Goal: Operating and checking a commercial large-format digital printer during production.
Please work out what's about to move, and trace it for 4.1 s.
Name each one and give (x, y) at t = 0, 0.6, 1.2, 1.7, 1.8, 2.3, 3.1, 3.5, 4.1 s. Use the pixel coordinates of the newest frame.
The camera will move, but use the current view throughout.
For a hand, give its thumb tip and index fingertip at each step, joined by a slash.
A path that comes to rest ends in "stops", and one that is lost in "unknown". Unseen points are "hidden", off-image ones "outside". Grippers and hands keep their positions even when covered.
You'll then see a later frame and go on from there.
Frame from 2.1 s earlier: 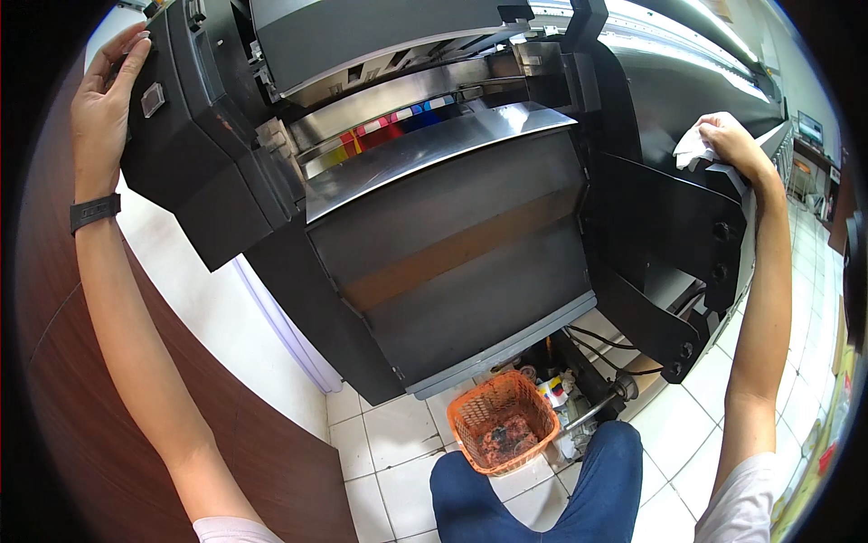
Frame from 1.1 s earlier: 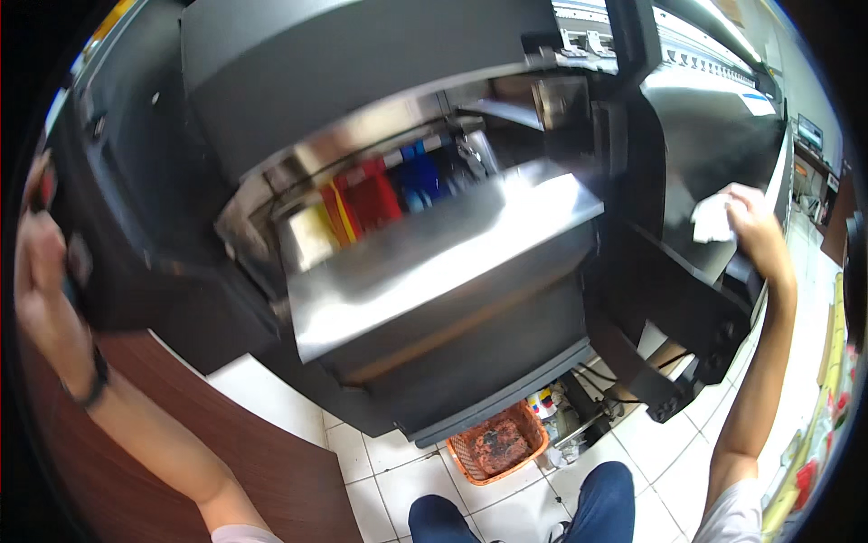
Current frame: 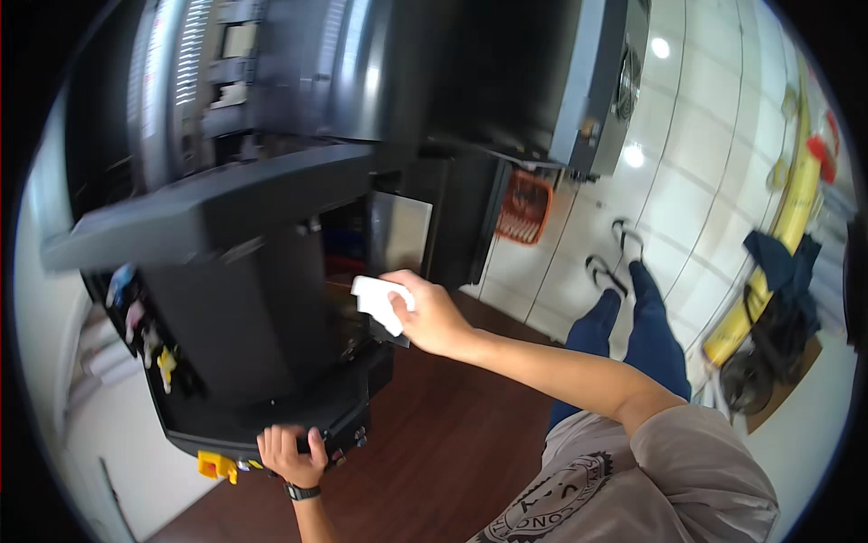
white tissue wipe: (380, 301) (307, 273) (267, 256) (269, 249) (273, 249) (286, 259) (296, 269) (317, 259) hidden
left hand: (309, 428)/(301, 437) (305, 445)/(294, 452) (302, 446)/(291, 452) (302, 448)/(292, 452) (304, 447)/(293, 450) (303, 449)/(292, 450) (305, 446)/(292, 445) stops
right hand: (391, 293)/(386, 280) (322, 275)/(317, 264) (280, 257)/(269, 250) (281, 256)/(263, 240) (282, 257)/(264, 240) (291, 268)/(276, 247) (306, 278)/(283, 259) (329, 283)/(319, 253) (272, 229)/(268, 216)

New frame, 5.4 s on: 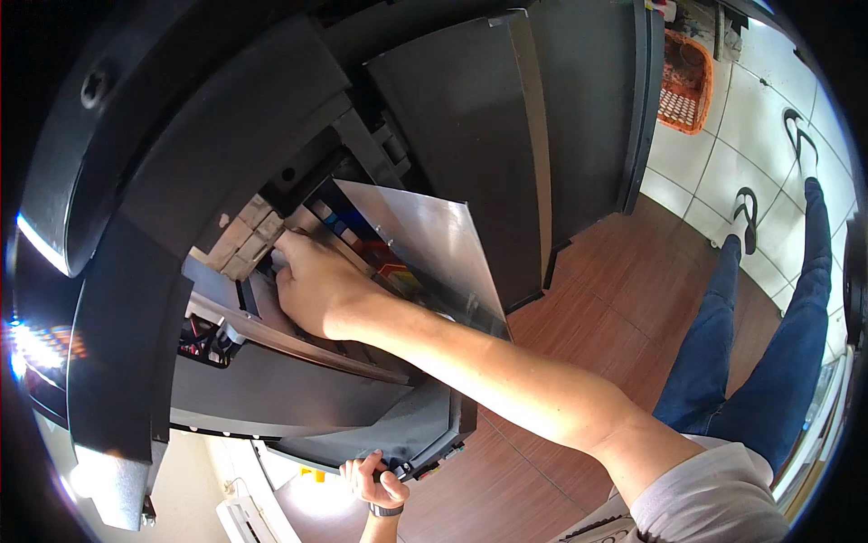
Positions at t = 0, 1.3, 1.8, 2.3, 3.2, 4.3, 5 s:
white tissue wipe: (279, 259) (741, 136) hidden hidden hidden hidden hidden
shiny metal tray: (431, 248) (431, 248) (431, 248) (431, 248) (446, 276) hidden hidden
dark gray hinged printer door panel with brown strip: (529, 136) (529, 136) (529, 136) (529, 136) (529, 136) (529, 136) (490, 378)
dark gray curved hinged printer lid: hidden hidden hidden (177, 280) (177, 280) (177, 280) (171, 263)
left hand: (387, 470)/(378, 454) (383, 467)/(373, 445) (393, 467)/(377, 448) (580, 425)/(572, 418) (480, 299)/(472, 321) (439, 312)/(438, 299) (196, 273)/(204, 248)
right hand: (290, 268)/(265, 239) (750, 139)/(747, 107) (819, 186)/(822, 218) unknown

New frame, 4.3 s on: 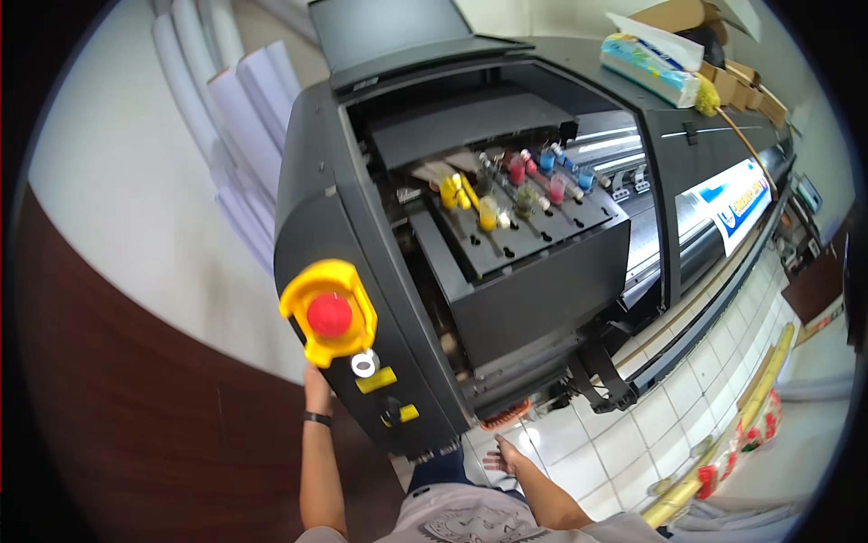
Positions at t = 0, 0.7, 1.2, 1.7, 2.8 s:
dark gray hinged printer door panel with brown strip: (522, 398) (547, 407) (574, 416) (566, 388) (616, 379)
dark gray curved hinged printer lid: (391, 33) (406, 32) outside hidden (635, 251)
left hand: (333, 352)/(337, 344) (357, 38)/(355, 49) outside unknown
right hand: (496, 433)/(497, 441) (522, 434)/(506, 412) (510, 487)/(514, 458) (503, 452)/(516, 413) (578, 359)/(601, 356)

